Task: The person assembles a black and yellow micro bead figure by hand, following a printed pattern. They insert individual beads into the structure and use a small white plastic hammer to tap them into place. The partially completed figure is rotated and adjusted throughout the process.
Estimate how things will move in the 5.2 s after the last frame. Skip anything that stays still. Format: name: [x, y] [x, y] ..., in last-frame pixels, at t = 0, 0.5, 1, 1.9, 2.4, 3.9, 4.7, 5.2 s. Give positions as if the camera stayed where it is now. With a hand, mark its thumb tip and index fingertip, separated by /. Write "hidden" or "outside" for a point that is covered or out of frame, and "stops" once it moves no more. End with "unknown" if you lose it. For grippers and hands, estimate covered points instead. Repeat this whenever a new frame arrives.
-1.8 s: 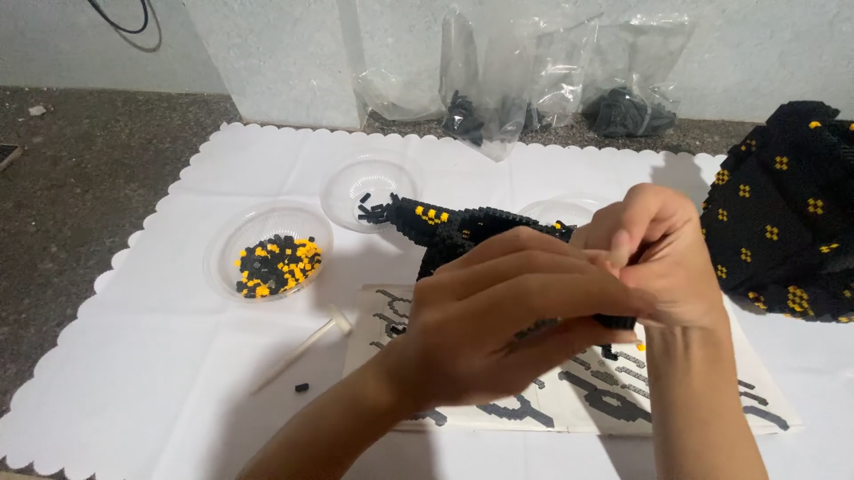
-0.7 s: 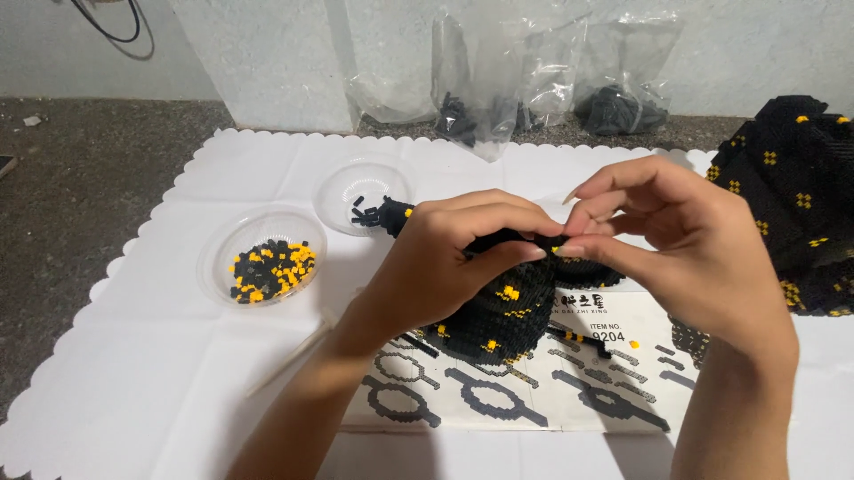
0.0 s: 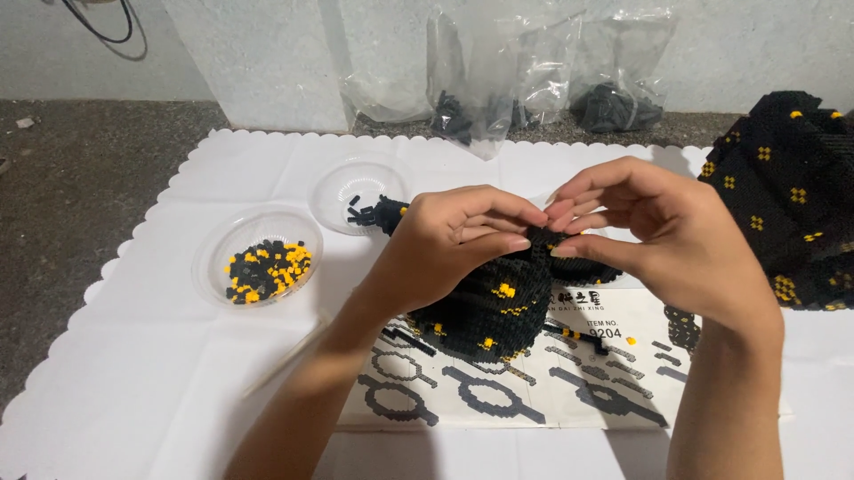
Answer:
small black bead cluster: [543, 237] [534, 232] [531, 242] [536, 246] [536, 242] [609, 232] [565, 249] [568, 247]
left hand: [525, 240]/[541, 222] [529, 229]/[536, 223] [552, 257]/[535, 231] [523, 253]/[528, 248] [526, 243]/[528, 245] [532, 230]/[546, 219] [549, 244]/[565, 233] [555, 246]/[566, 231]
right hand: [564, 254]/[563, 206] [572, 231]/[549, 194] [567, 257]/[543, 207] [558, 254]/[533, 212] [548, 271]/[523, 225] [606, 237]/[628, 208] [553, 272]/[615, 221] [555, 268]/[614, 221]

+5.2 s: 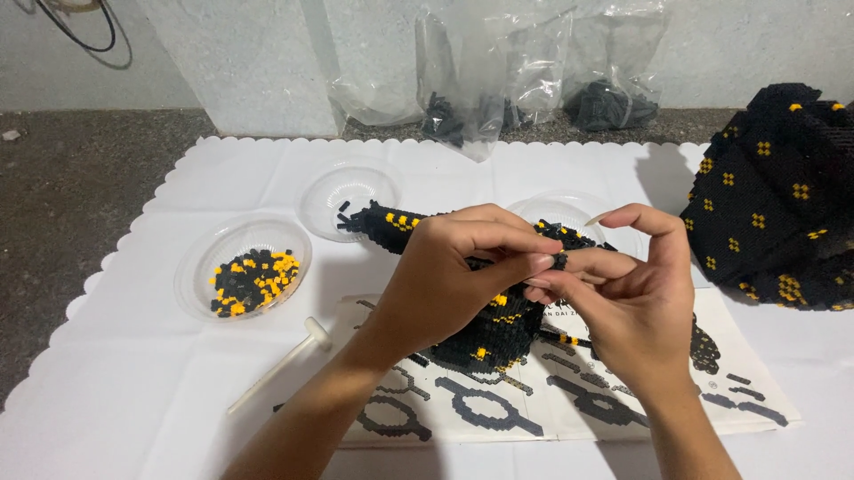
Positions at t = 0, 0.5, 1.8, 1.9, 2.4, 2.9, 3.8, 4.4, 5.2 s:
small black bead cluster: [559, 260] [558, 259] [558, 254] [571, 247] [562, 246] [599, 169] [528, 232] [538, 254] [583, 202]
left hand: [545, 261]/[555, 245] [543, 259]/[555, 247] [533, 247]/[555, 227] [521, 237]/[542, 228] [506, 234]/[519, 238] [546, 283]/[553, 288] [472, 198]/[506, 196] [530, 264]/[553, 246] [517, 243]/[547, 240]
right hand: [547, 282]/[606, 232] [545, 284]/[601, 233] [562, 266]/[601, 224] [574, 261]/[593, 239] [582, 253]/[569, 227] [611, 176]/[601, 152] [536, 229]/[520, 207] [544, 247]/[524, 234] [597, 195]/[571, 193]

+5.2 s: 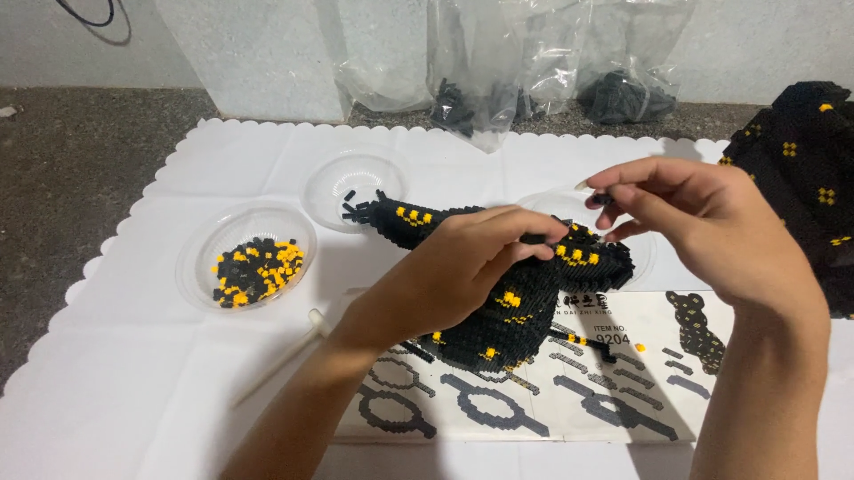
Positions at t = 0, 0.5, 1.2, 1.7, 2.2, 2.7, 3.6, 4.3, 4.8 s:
partly built black and yellow bead figure: [499, 291] [499, 291] [523, 289] [505, 302] stops
small black bead cluster: [600, 199] [568, 229] [589, 259] [604, 282] [602, 287] [600, 290] stops
left hand: [532, 241]/[564, 238] [543, 262]/[546, 261] [538, 304]/[549, 293] [543, 348]/[541, 349] [541, 350]/[540, 340] [536, 361]/[538, 335] [537, 360]/[541, 342] [536, 361]/[545, 339] [471, 305]/[497, 272]
right hand: [616, 191]/[588, 189] [577, 225]/[564, 220] [617, 256]/[608, 253] [623, 281]/[611, 276] [622, 286]/[610, 281] [616, 289]/[610, 287] [618, 295]/[609, 292] [616, 297]/[608, 292] [615, 298]/[601, 287]

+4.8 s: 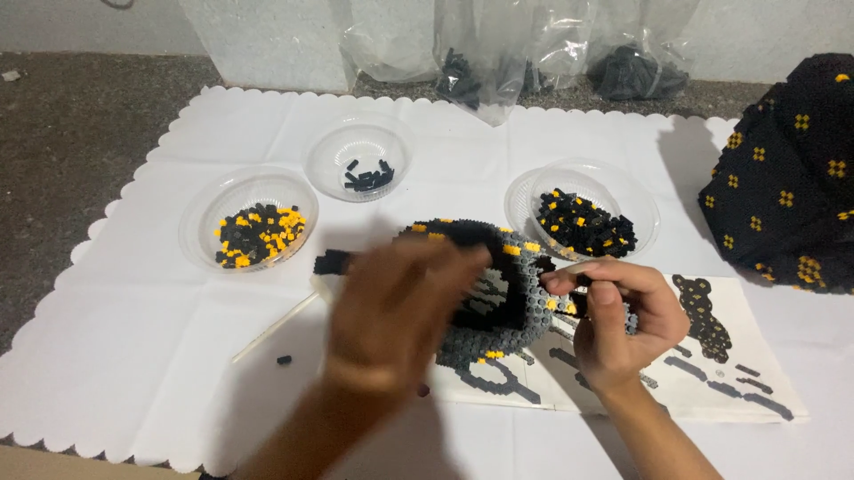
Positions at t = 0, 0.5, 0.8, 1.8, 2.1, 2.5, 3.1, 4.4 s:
partly built black and yellow bead figure: [480, 288] [467, 294] [466, 294] [467, 293] [470, 293] [458, 291] stops
small black bead cluster: [583, 280] [636, 382] [541, 362] [525, 359] [515, 359] [520, 353] [538, 357] [513, 286]
left hand: [448, 287]/[476, 253] [434, 236]/[440, 232] [435, 239]/[439, 235] [435, 236]/[441, 233] [433, 238]/[442, 233] [426, 230]/[426, 253] [426, 233]/[427, 259] [426, 264]/[450, 255]
right hand: [602, 284]/[589, 273] [640, 392]/[660, 377] [541, 361]/[569, 354] [525, 363]/[546, 354] [517, 363]/[537, 350] [528, 356]/[540, 342] [543, 361]/[559, 349] [517, 301]/[518, 279]

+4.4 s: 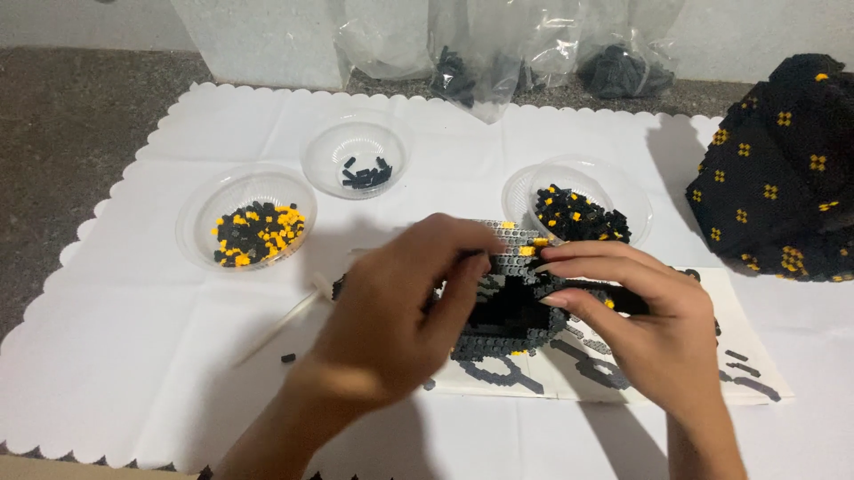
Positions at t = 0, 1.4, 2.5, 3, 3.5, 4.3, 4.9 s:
left hand: [475, 261]/[497, 252] [540, 337]/[518, 348] [538, 338]/[518, 354] [520, 341]/[527, 358] [535, 331]/[519, 344] [542, 319]/[537, 335] [539, 322]/[501, 334]
right hand: [549, 296]/[549, 276] [572, 350]/[568, 299] [576, 349]/[564, 316] [571, 350]/[563, 311] [591, 344]/[569, 326] [566, 343]/[565, 309] [563, 343]/[559, 274]

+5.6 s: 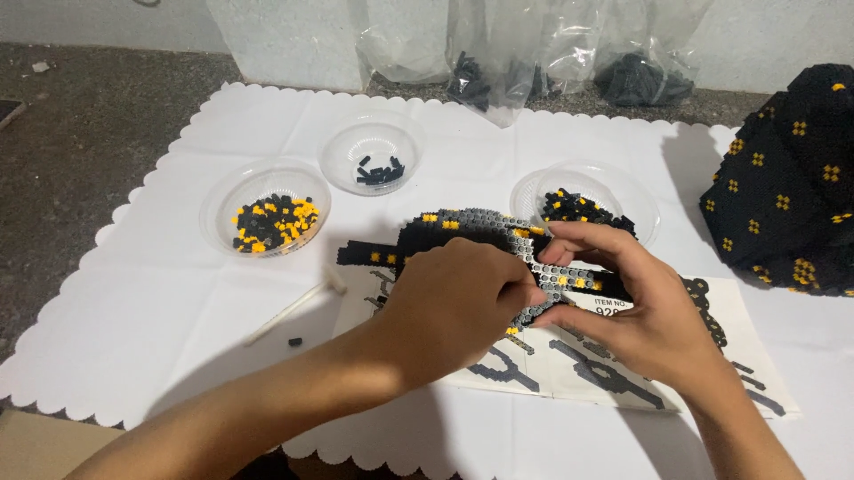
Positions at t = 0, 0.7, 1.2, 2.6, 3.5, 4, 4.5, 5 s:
partly built black and yellow bead figure: [480, 264] [486, 267] [474, 279] [460, 276] [483, 288] [477, 289] [470, 301] [472, 297]
small white plastic hammer: [296, 305] [296, 305] [296, 305] [300, 285] [512, 346] [499, 341] [479, 331] [520, 371]
left hand: [532, 283]/[503, 317] [532, 282]/[514, 315] [350, 200]/[358, 159] [275, 311]/[285, 293] [417, 401]/[464, 347] [420, 388]/[458, 346] [418, 380]/[445, 337] [442, 420]/[479, 366]
right hand: [541, 326]/[555, 228] [541, 322]/[553, 227] [547, 329]/[556, 229] [531, 336]/[495, 265] [539, 344]/[502, 264] [537, 345]/[498, 263] [559, 328]/[469, 259] [557, 325]/[473, 262]

